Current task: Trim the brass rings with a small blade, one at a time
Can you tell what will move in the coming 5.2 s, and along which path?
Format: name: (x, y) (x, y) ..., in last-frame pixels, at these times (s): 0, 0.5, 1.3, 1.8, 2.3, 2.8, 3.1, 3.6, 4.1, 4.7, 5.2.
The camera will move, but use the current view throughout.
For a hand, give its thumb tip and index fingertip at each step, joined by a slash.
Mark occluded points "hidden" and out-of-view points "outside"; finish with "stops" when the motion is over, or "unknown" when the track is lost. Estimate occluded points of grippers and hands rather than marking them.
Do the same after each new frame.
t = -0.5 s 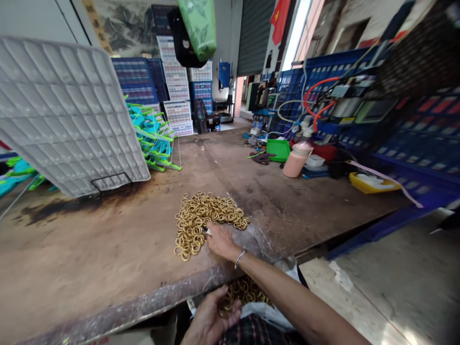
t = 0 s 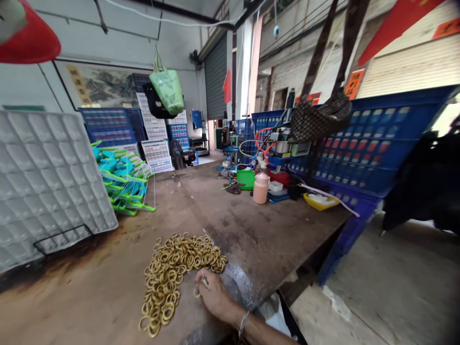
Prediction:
small white-handled blade: (205, 283) (238, 294) outside (266, 324) (249, 329) (218, 323) (212, 324) outside outside (184, 306) (178, 300)
brass ring: (198, 290) (232, 318) outside (257, 341) outside outside outside outside outside outside outside
right hand: (203, 286)/(196, 284) (227, 307)/(225, 307) outside (256, 337)/(251, 332) (232, 342)/(229, 336) (203, 333)/(204, 341) (198, 337)/outside outside outside (183, 308)/(178, 301) (177, 302)/(175, 300)

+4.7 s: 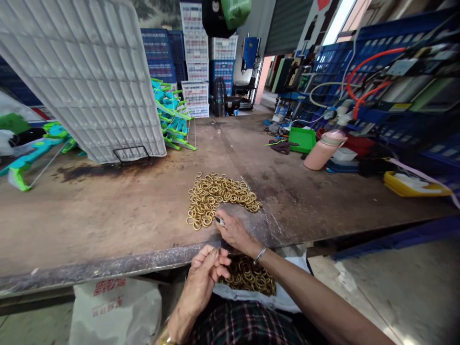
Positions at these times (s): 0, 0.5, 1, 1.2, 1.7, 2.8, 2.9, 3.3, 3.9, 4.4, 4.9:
small white-handled blade: (220, 221) (215, 216) (233, 223) (234, 227) (234, 228) (225, 227) (220, 224) (214, 221) (226, 230) (227, 227) (221, 239)
brass ring: (218, 255) (203, 254) hidden hidden hidden hidden hidden hidden hidden hidden hidden
brass ring: hidden (210, 222) (223, 237) (223, 236) (224, 238) (227, 247) (221, 244) (203, 251) hidden hidden hidden
brass ring: hidden hidden (211, 224) (211, 224) (211, 224) (211, 224) (211, 224) (212, 224) (215, 231) (217, 236) (218, 237)
left hand: (219, 249)/(224, 255) (204, 239)/(203, 245) (224, 239)/(228, 236) (224, 238)/(227, 243) (224, 237)/(227, 245) (224, 248)/(224, 258) (218, 244)/(219, 255) (205, 239)/(205, 238) (215, 233)/(215, 239) (217, 235)/(219, 242) (217, 236)/(219, 246)
right hand: (220, 222)/(215, 217) (215, 217)/(212, 215) (224, 232)/(223, 232) (225, 231)/(227, 238) (224, 230)/(228, 241) (230, 232)/(225, 228) (222, 227)/(220, 224) (217, 224)/(215, 220) (218, 228)/(217, 231) (221, 226)/(220, 237) (225, 241)/(220, 241)

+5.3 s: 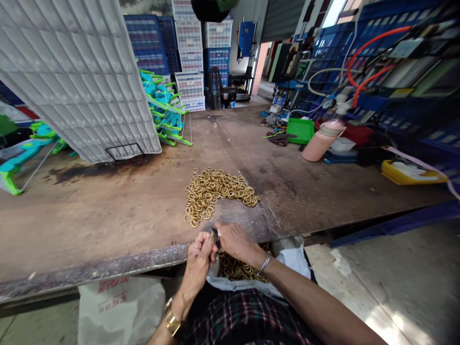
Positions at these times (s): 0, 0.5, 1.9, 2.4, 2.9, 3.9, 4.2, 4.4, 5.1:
small white-handled blade: (216, 234) (208, 216) (227, 216) (224, 221) (221, 231) (211, 211) (219, 211) (220, 216) (221, 220)
brass ring: (212, 236) (203, 247) hidden hidden hidden hidden hidden hidden hidden
brass ring: hidden hidden (217, 229) (216, 232) (214, 230) (199, 241) hidden hidden hidden
left hand: (214, 237)/(217, 249) (204, 237)/(205, 235) (218, 231)/(220, 234) (217, 231)/(219, 239) (213, 229)/(216, 238) (200, 231)/(202, 228) (201, 226)/(201, 227) (205, 224)/(206, 223) (208, 226)/(210, 233)
right hand: (225, 231)/(219, 230) (209, 219)/(208, 212) (217, 224)/(218, 226) (216, 225)/(220, 234) (222, 235)/(218, 236) (212, 213)/(210, 207) (214, 212)/(212, 212) (212, 219)/(212, 218) (212, 220)/(212, 225)

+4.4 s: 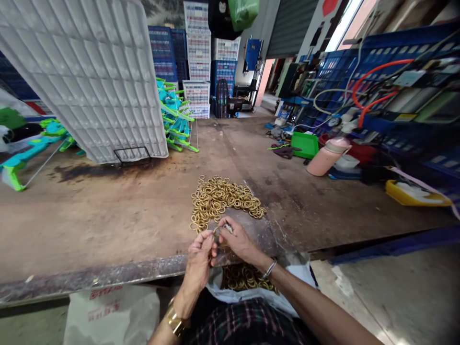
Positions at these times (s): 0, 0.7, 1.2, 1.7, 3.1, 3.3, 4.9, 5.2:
small white-handled blade: (228, 227) (229, 231) (227, 230) (221, 240) (218, 242) (228, 223) (240, 220) (241, 222)
brass ring: (216, 233) (216, 234) (217, 237) (216, 240) (214, 241) (222, 243) hidden hidden
left hand: (214, 235)/(213, 234) (216, 237)/(218, 244) (218, 238)/(219, 244) (216, 238)/(217, 247) (214, 240)/(215, 248) (220, 244)/(221, 251) unknown
right hand: (220, 229)/(219, 228) (219, 231)/(219, 236) (221, 231)/(219, 239) (225, 244)/(220, 241) (222, 241)/(219, 239) (232, 228)/(228, 223) (231, 226)/(229, 223) unknown

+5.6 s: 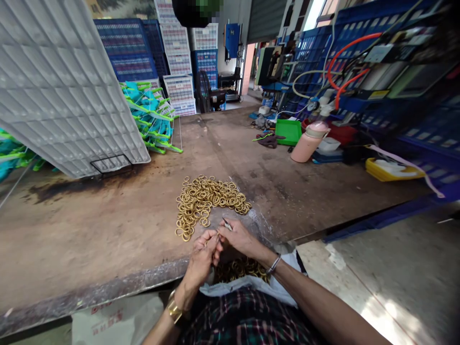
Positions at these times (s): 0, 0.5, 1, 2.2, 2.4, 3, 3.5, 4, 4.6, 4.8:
small white-handled blade: (227, 225) (223, 235) (221, 238) (214, 226) (213, 232) (221, 229) (220, 228) (222, 227) (215, 239) (215, 239)
brass ring: hidden hidden hidden (205, 226) (204, 232) (210, 240) (209, 240) (209, 235) (208, 239) (209, 240)
left hand: (218, 234)/(222, 240) (218, 234)/(218, 241) (218, 235)/(217, 243) (200, 232)/(201, 234) (203, 232)/(204, 231) (208, 237)/(209, 245) (208, 238)/(211, 244) (206, 239)/(208, 244) (206, 239)/(208, 246) (207, 241)/(209, 249)
right hand: (220, 227)/(221, 235) (226, 239)/(221, 238) (223, 239)/(220, 238) (208, 226)/(209, 226) (210, 234)/(210, 233) (211, 232)/(215, 242) (210, 233)/(212, 236) (214, 229)/(214, 237) (219, 242)/(213, 241) (220, 242)/(214, 240)

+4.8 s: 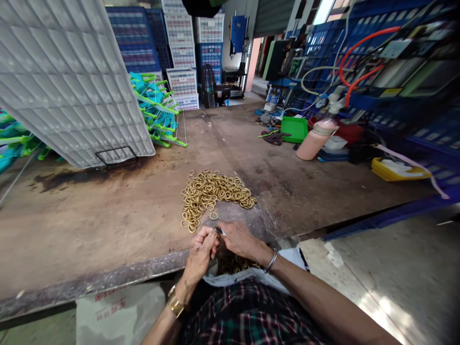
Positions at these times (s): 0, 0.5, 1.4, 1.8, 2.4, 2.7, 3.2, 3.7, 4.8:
small white-handled blade: (221, 232) (217, 215) (226, 220) (226, 217) (225, 220) (225, 225) (218, 231) (214, 209) (224, 220)
brass ring: (216, 232) (206, 243) hidden hidden hidden hidden hidden hidden hidden
brass ring: (213, 216) (212, 217) (214, 225) (215, 229) (214, 229) (214, 227) (212, 232) (223, 278) hidden
left hand: (215, 232)/(215, 241) (206, 230)/(206, 238) unknown
right hand: (225, 235)/(219, 232) (218, 217)/(218, 213) (220, 222)/(218, 223) (218, 225)/(218, 227) (216, 223)/(219, 232) (220, 225)/(219, 231) (222, 231)/(218, 228) (213, 210)/(214, 204) (220, 220)/(217, 219)

